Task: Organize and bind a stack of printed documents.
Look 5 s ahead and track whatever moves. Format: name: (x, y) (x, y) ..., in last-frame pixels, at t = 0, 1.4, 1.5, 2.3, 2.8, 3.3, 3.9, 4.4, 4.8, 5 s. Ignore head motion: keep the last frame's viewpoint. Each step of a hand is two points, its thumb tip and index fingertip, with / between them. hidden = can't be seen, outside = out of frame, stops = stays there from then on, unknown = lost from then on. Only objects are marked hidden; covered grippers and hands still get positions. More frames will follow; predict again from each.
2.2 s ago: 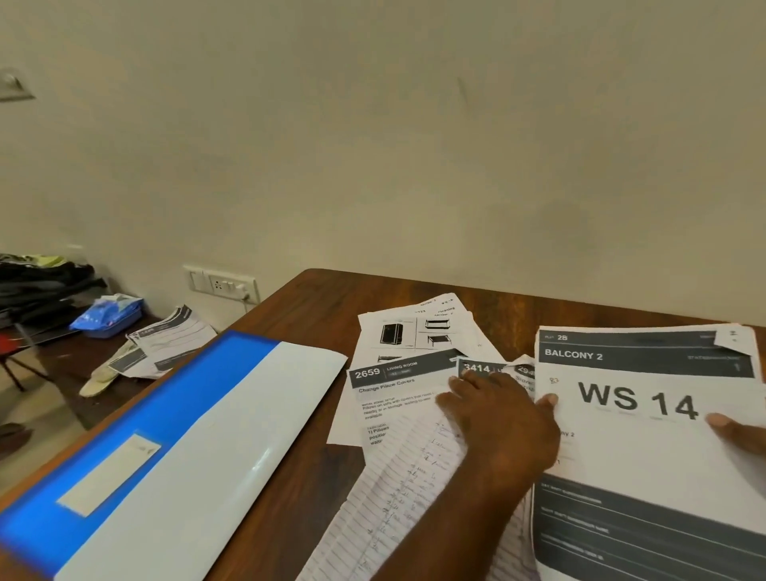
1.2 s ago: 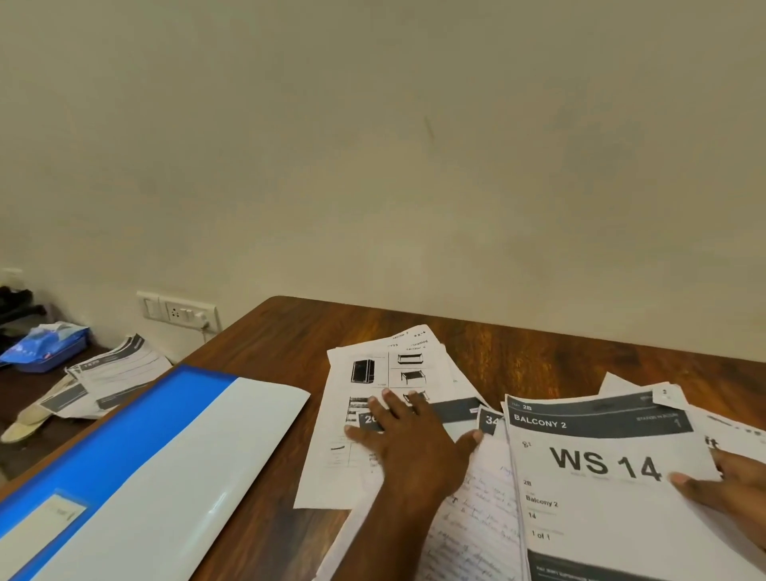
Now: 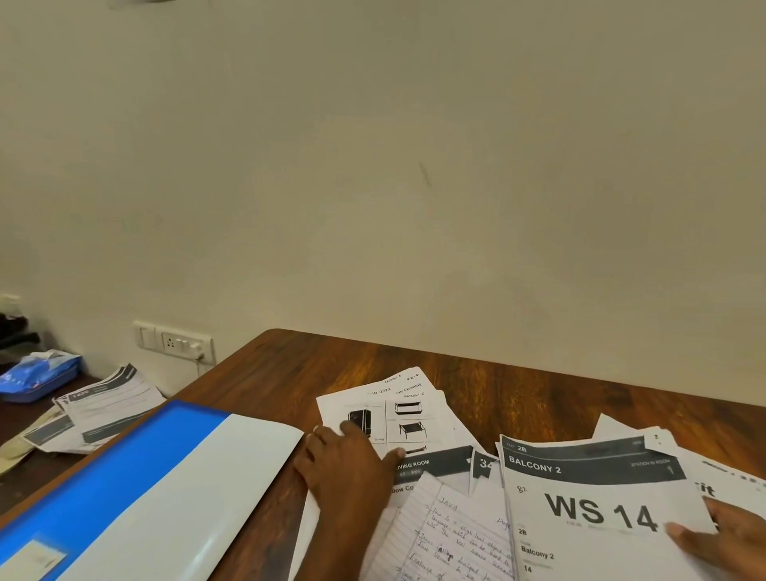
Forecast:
stack of papers with WS 14 cover: (608, 533) (609, 534) (609, 534) (606, 533) (615, 547) (616, 545) (604, 530) (604, 522) (653, 551) (679, 566)
shoe rack diagram sheet: (389, 437) (416, 435) (418, 429) (426, 419) (426, 414) (414, 407) (430, 386) (436, 338) (469, 381) (484, 496)
Task ID 2723 text sheet: (405, 381) (427, 376) (433, 362) (450, 346) (443, 332) (418, 300) (452, 261) (467, 175) (646, 395) (630, 562)
left hand: (406, 444)/(350, 424) (382, 416)/(367, 413) (380, 408)/(372, 406) (388, 402)/(381, 391) (384, 393)/(373, 382) (369, 379)/(357, 367) (376, 348)/(363, 334) (364, 298)/(357, 284) (401, 302)/(399, 294) (442, 412)/(442, 397)
right hand: (678, 545)/(677, 488) (633, 545)/(649, 483) (626, 536)/(654, 502) (656, 531)/(665, 498) (662, 505)/(671, 496) (667, 514)/(674, 504) (654, 518)/(669, 494) (618, 528)/(657, 495) unknown

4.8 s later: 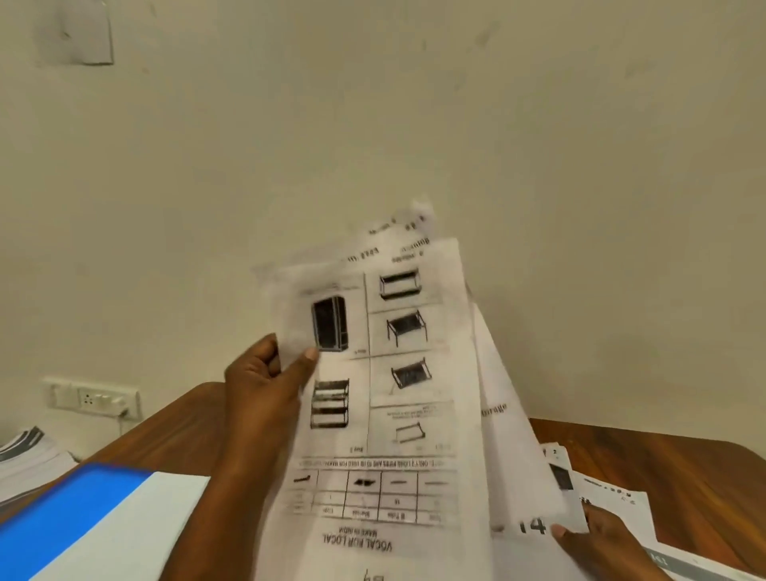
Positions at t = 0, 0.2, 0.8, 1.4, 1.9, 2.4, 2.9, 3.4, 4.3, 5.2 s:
stack of papers with WS 14 cover: (540, 555) (561, 565) (611, 511) (493, 561) (491, 560) (484, 574) (481, 570) (483, 565) outside outside
shoe rack diagram sheet: (369, 419) (397, 529) outside outside stops
Task ID 2723 text sheet: (503, 419) (507, 564) outside (340, 535) stops
left hand: (316, 352)/(314, 345) (359, 449)/(361, 435) (412, 492)/(384, 448) (440, 491)/(431, 472) (423, 502)/(427, 493) (424, 518)/(423, 491) (425, 511)/(413, 482) (425, 508)/(415, 497) (430, 515)/(420, 490) (538, 559)/(510, 511)

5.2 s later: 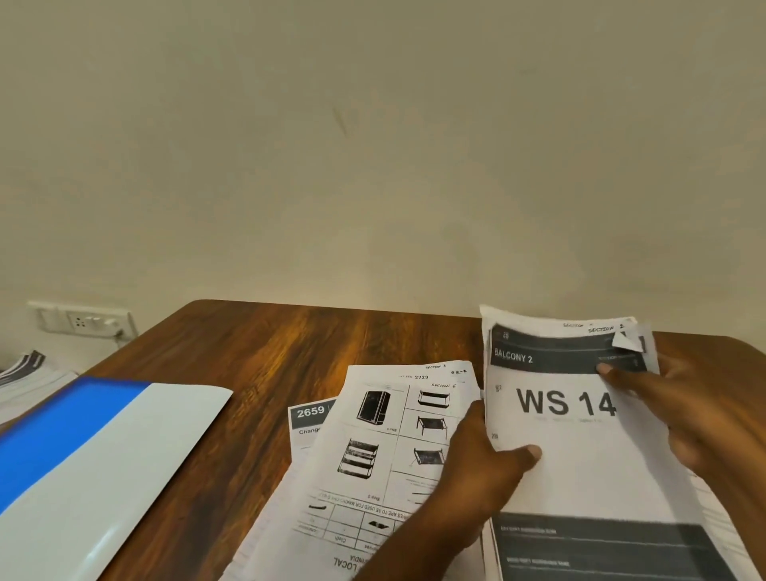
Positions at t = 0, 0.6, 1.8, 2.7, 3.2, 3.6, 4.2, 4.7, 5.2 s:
stack of papers with WS 14 cover: (586, 465) (580, 438) (503, 368) (457, 424) (467, 439) (462, 449) (458, 419) (468, 356) (467, 363)
left hand: (536, 441)/(510, 402) (539, 432)/(519, 396) (453, 374)/(438, 351) (418, 400)/(415, 374) (419, 411)/(417, 387) (416, 416)/(412, 390) (440, 384)/(413, 342) (429, 347)/(411, 309) (446, 380)/(418, 342)
right hand: (596, 369)/(597, 358) (590, 368)/(592, 354) (589, 356)/(579, 347) (555, 362)/(540, 364) (553, 365)/(555, 371) (576, 353)/(581, 348) (501, 358)/(527, 350) (517, 331)/(545, 314) (534, 331)/(544, 326)

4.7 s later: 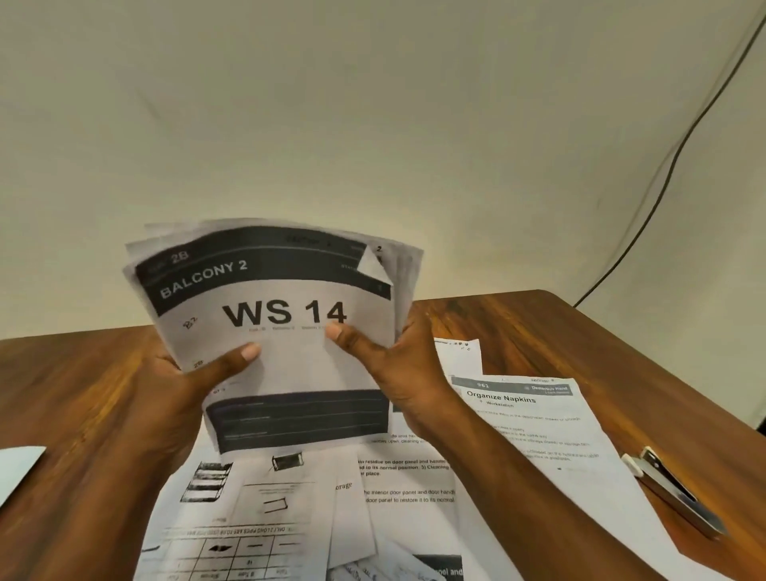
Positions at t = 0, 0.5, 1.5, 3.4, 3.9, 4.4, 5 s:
stack of papers with WS 14 cover: (293, 353) (301, 359) (289, 357) hidden hidden hidden (181, 367)
left hand: (253, 352)/(236, 315) (281, 380)/(257, 347) (265, 360)/(249, 347) unknown
right hand: (331, 321)/(360, 301) (355, 317)/(364, 311) (534, 369)/(536, 362) unknown

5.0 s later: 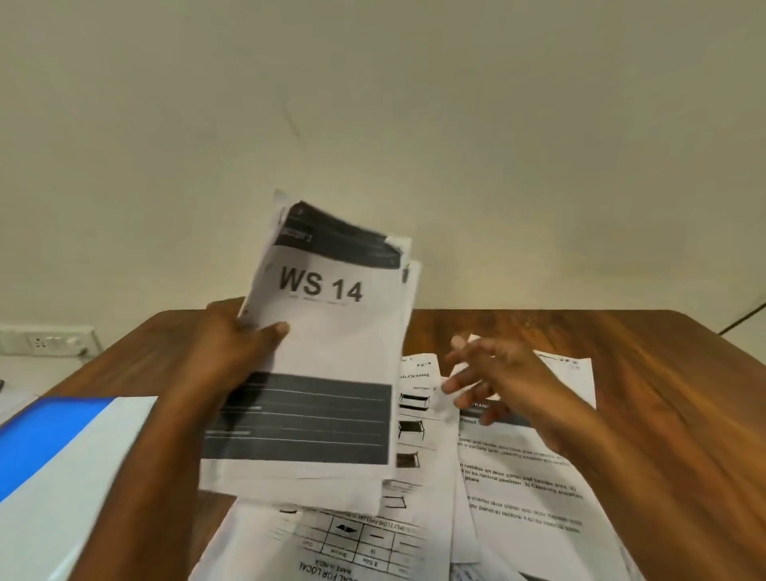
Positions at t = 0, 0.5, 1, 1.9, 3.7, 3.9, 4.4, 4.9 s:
stack of papers with WS 14 cover: (314, 347) (281, 378) (280, 378) (370, 367) (544, 329) (543, 332) (533, 335) (520, 344)
shoe rack diagram sheet: (395, 491) (375, 486) (387, 465) (482, 391) hidden hidden (462, 307) (438, 300)
left hand: (290, 323)/(274, 327) (258, 356)/(238, 352) (260, 354)/(235, 345) (345, 350)/(331, 331) (522, 399)/(488, 372) (521, 407)/(488, 367) (480, 387)/(453, 360) (499, 383)/(455, 349)
right hand: (456, 335)/(453, 362) (437, 431)/(454, 395) (466, 408)/(470, 408) (487, 314)/(472, 308) (568, 309)/(575, 315) (555, 304)/(566, 305) (548, 330)/(558, 303) (537, 340)/(545, 313)

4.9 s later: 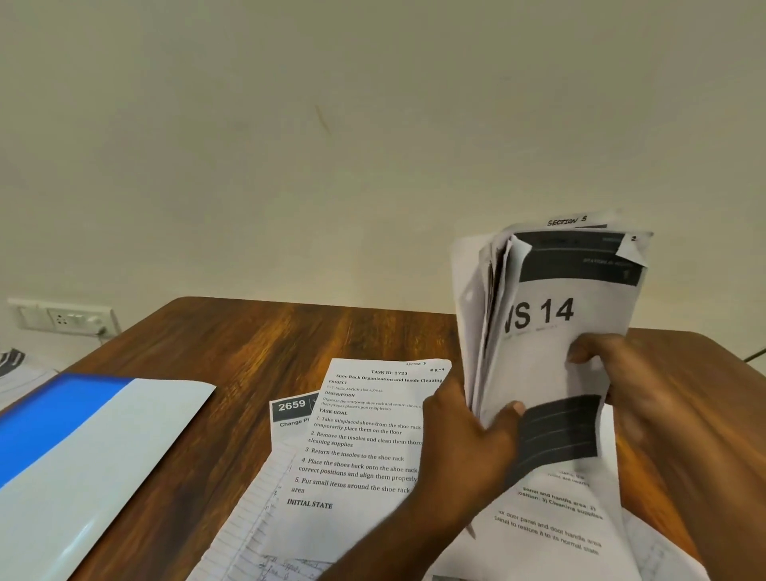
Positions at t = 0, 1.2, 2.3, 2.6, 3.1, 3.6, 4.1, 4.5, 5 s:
stack of papers with WS 14 cover: (545, 357) (485, 337) outside outside outside (442, 575) outside outside outside
left hand: (521, 395)/(477, 356) (446, 362)/(418, 337) outside/(431, 538) (422, 576)/(415, 527) (405, 543)/(412, 525) (421, 455)/(381, 375) (475, 429)/(469, 420) (471, 433)/(468, 422) (468, 438)/(475, 418)
right hand: (561, 354)/(570, 327) (518, 357)/(544, 336) (590, 510)/(570, 483) (587, 558)/(585, 531) (562, 484)/(573, 455) (495, 432)/(500, 418) (485, 439)/(491, 427) (505, 431)/(501, 431) (497, 436)/(498, 425)

